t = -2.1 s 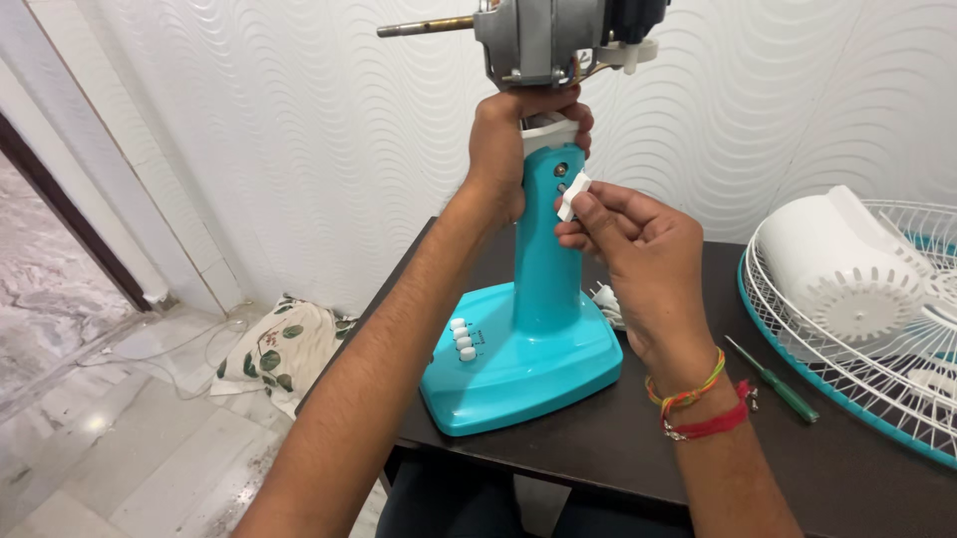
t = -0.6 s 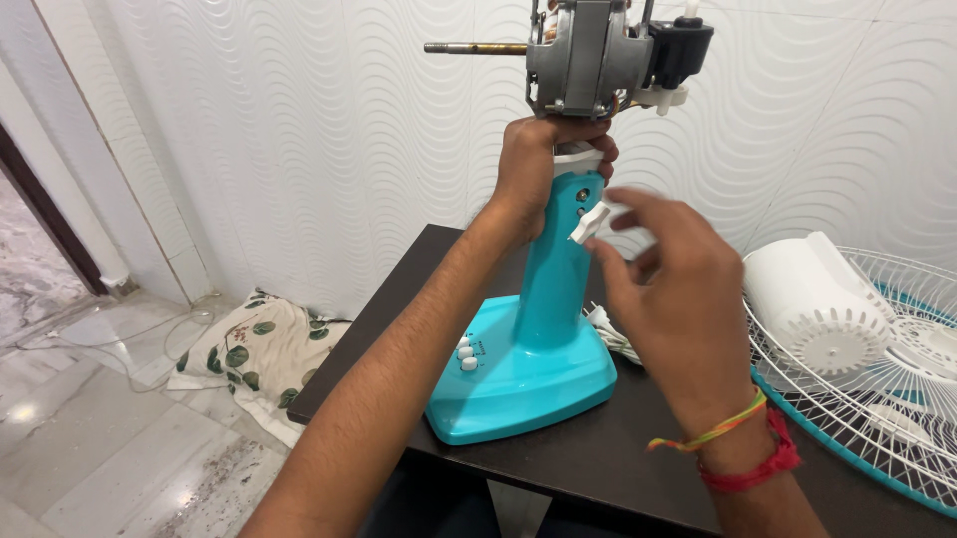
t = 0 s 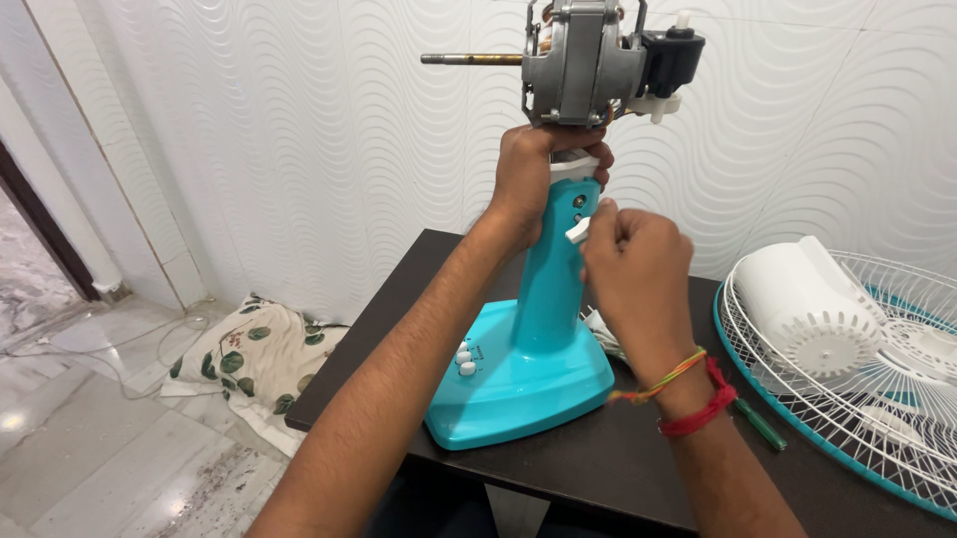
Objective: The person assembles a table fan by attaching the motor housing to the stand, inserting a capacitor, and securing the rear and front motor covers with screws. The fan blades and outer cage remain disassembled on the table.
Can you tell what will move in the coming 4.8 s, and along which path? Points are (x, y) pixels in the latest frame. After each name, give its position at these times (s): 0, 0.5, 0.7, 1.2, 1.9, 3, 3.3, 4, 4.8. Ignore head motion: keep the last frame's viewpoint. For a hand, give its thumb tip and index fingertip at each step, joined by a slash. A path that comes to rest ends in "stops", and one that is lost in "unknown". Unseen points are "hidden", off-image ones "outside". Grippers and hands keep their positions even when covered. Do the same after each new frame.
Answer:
turquoise fan stand: (538, 338) (542, 341) (541, 343) (542, 344) (543, 344) (543, 350) (541, 355) (547, 362) (554, 370)
grey metal fan motor: (585, 66) (588, 69) (588, 70) (590, 70) (595, 69) (601, 77) (612, 79) (644, 92) (641, 97)
white wing knob: (580, 230) (588, 225) (583, 238) (597, 229) (599, 232) (594, 236) (603, 236) (631, 238) (637, 232)
left hand: (588, 130)/(603, 140) (591, 133)/(605, 143) (591, 133)/(606, 144) (592, 135)/(609, 146) (594, 137)/(612, 149) (598, 142)/(616, 152) (604, 143)/(613, 161) (631, 157)/(626, 182) (624, 160)/(626, 174)
right hand: (601, 204)/(589, 257) (570, 236)/(607, 268) (585, 214)/(599, 281) (581, 225)/(616, 261) (579, 235)/(618, 263) (625, 199)/(602, 264) (626, 198)/(617, 266) (624, 238)/(637, 242) (625, 343)/(615, 325)

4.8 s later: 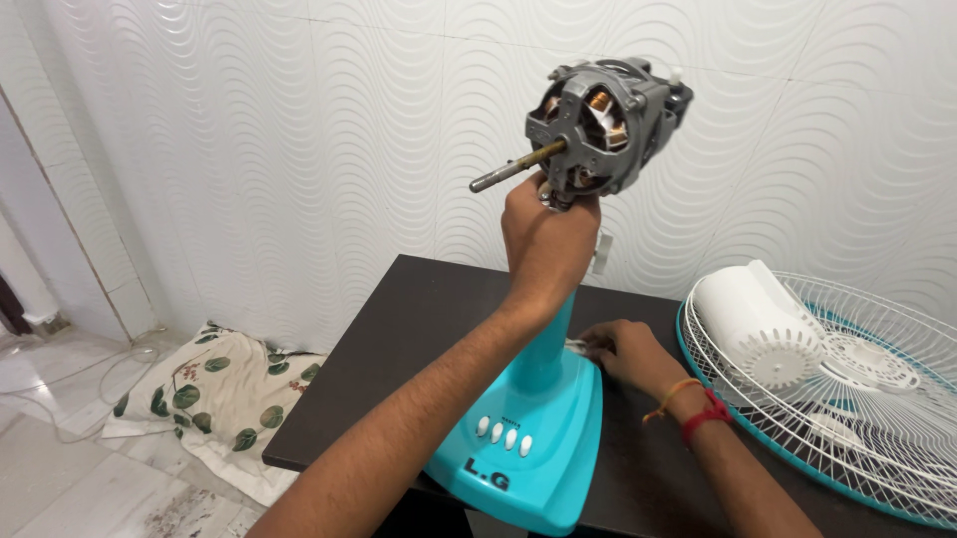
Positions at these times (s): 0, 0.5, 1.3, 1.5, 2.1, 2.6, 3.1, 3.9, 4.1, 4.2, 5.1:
grey metal fan motor: (603, 129) (626, 141) (614, 144) (613, 143) (613, 127) (622, 124) (614, 125) (613, 118) stops
white power cord with plug: (580, 348) (576, 330) (512, 324) stops
left hand: (589, 187)/(592, 198) (605, 199)/(598, 195) (622, 199)/(602, 182) (638, 208)/(567, 131) (629, 217)/(553, 77) (626, 216)/(571, 91) (634, 222)/(572, 117) (629, 211)/(596, 162) (632, 209)/(610, 178) (636, 207)/(612, 172) (637, 208)/(615, 183)
right hand: (593, 354)/(582, 337) (590, 323)/(590, 313) (618, 195)/(666, 99) (629, 189)/(659, 96) (635, 158)/(653, 91) (660, 169)/(687, 111) (637, 165)/(645, 123) (650, 189)/(640, 182) (628, 255)/(631, 200) (619, 270)/(629, 209) (621, 231)/(603, 266)

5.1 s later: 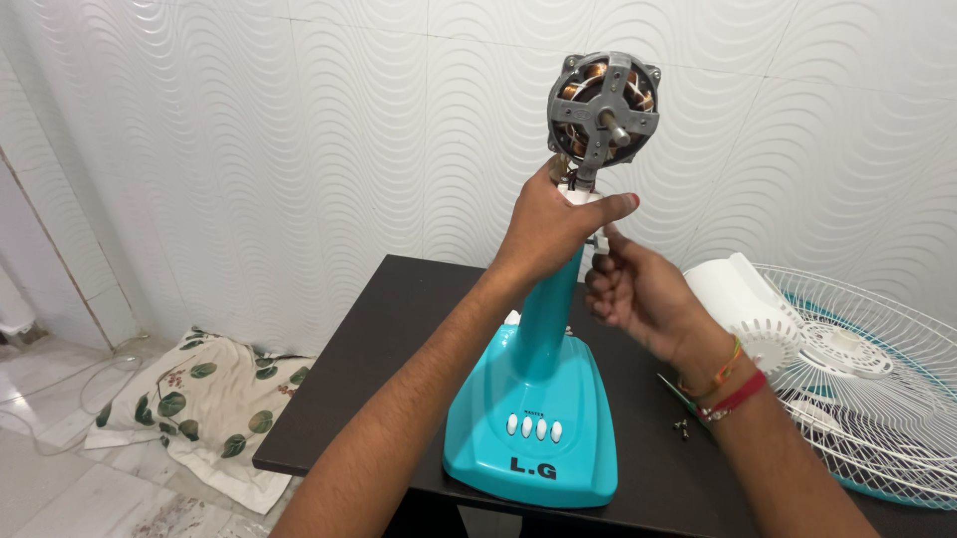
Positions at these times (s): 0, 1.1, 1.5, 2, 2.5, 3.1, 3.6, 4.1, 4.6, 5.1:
right hand: (612, 225)/(595, 260) (598, 244)/(601, 232) (600, 238)/(589, 269) (614, 232)/(592, 264) (597, 247)/(597, 243) (608, 227)/(596, 277) (606, 222)/(591, 258) (598, 264)/(603, 220) (595, 253)/(597, 223) (593, 255)/(596, 228)

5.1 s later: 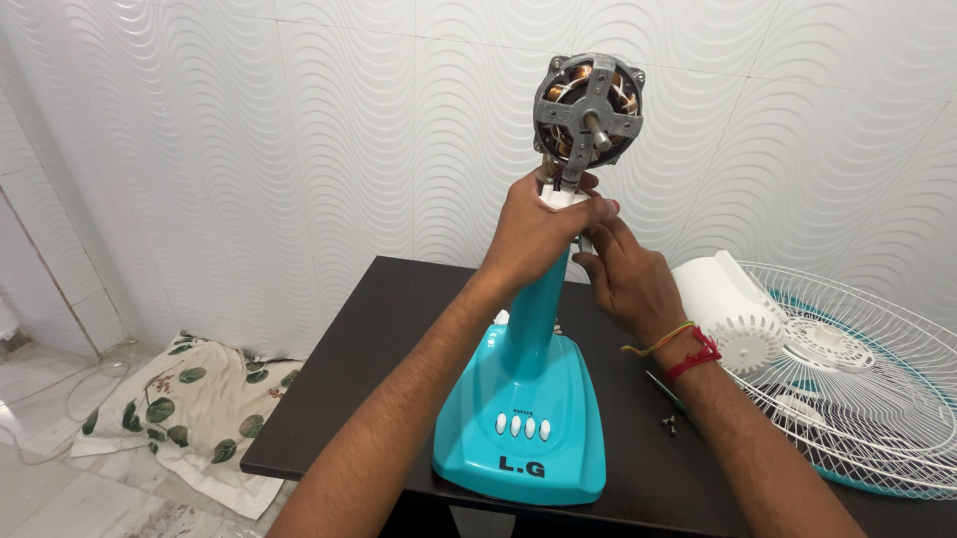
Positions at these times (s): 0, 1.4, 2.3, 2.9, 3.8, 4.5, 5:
green screwdriver: (664, 390) hidden hidden hidden hidden hidden (693, 418)
left hand: (607, 204)/(595, 190) (607, 207)/(594, 190) (606, 206)/(593, 188) (609, 205)/(593, 188) (591, 208)/(581, 181) (588, 213)/(574, 180) (586, 214)/(575, 183)
right hand: (580, 253)/(583, 226) (585, 231)/(576, 256) (592, 227)/(587, 284) (594, 227)/(586, 286) (598, 224)/(584, 285) (605, 282)/(605, 314) (710, 405)/(721, 405)

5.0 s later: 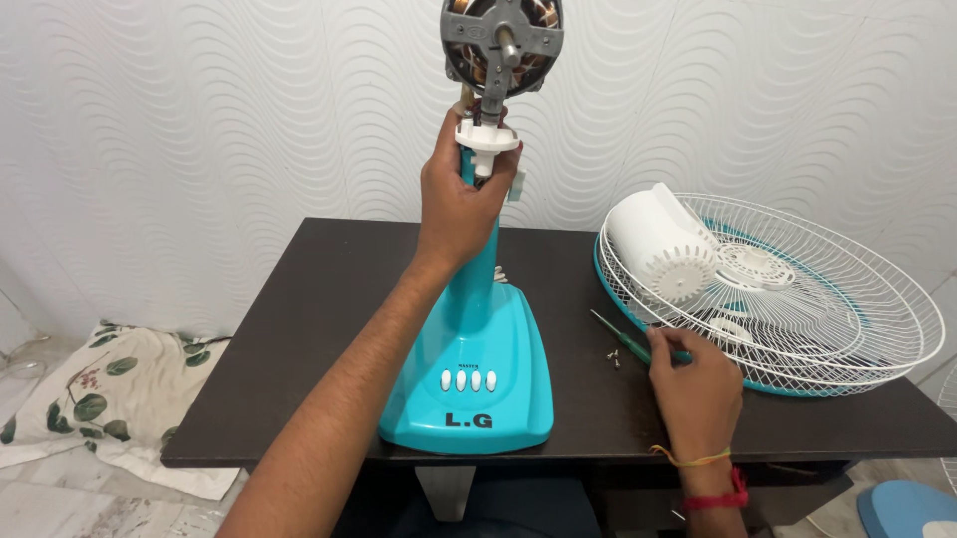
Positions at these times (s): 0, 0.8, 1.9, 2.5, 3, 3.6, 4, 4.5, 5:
green screwdriver: (636, 347) (644, 330) (494, 27) (450, 17) (457, 19) (462, 24) (465, 23) (463, 32) (461, 23)
left hand: (516, 148)/(502, 114) (517, 143)/(496, 101) (452, 105)/(460, 97) (462, 73)/(467, 55) (472, 79)/(472, 64) (472, 81)/(474, 68) (471, 74)/(472, 56) (471, 68)/(470, 38) (486, 71)/(470, 55)
right hand: (654, 333)/(664, 331) (663, 350)/(677, 343) (534, 23)/outside outside outside (486, 9)/outside (485, 4)/outside outside outside

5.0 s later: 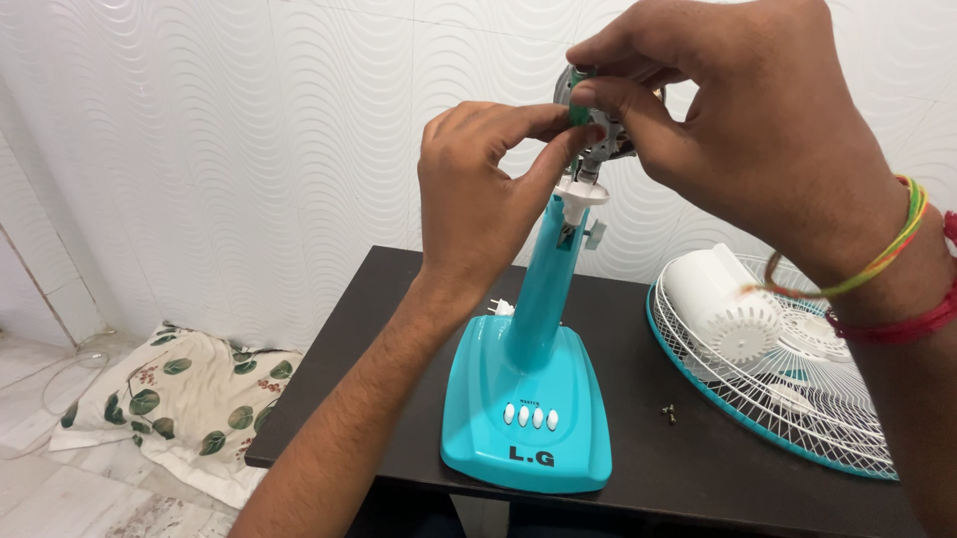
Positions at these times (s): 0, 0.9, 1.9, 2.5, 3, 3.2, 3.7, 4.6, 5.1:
left hand: (584, 145)/(571, 131) (579, 138)/(570, 121) (571, 136)/(571, 114) (581, 132)/(577, 117) (576, 126)/(570, 116) stops
right hand: (599, 86)/(592, 67) (598, 81)/(592, 62) (591, 92)/(593, 65) (596, 86)/(589, 62) (595, 82)/(576, 66) (573, 75)/(572, 65) (609, 80)/(581, 62) (599, 76)/(572, 57) (602, 72)/(579, 55)

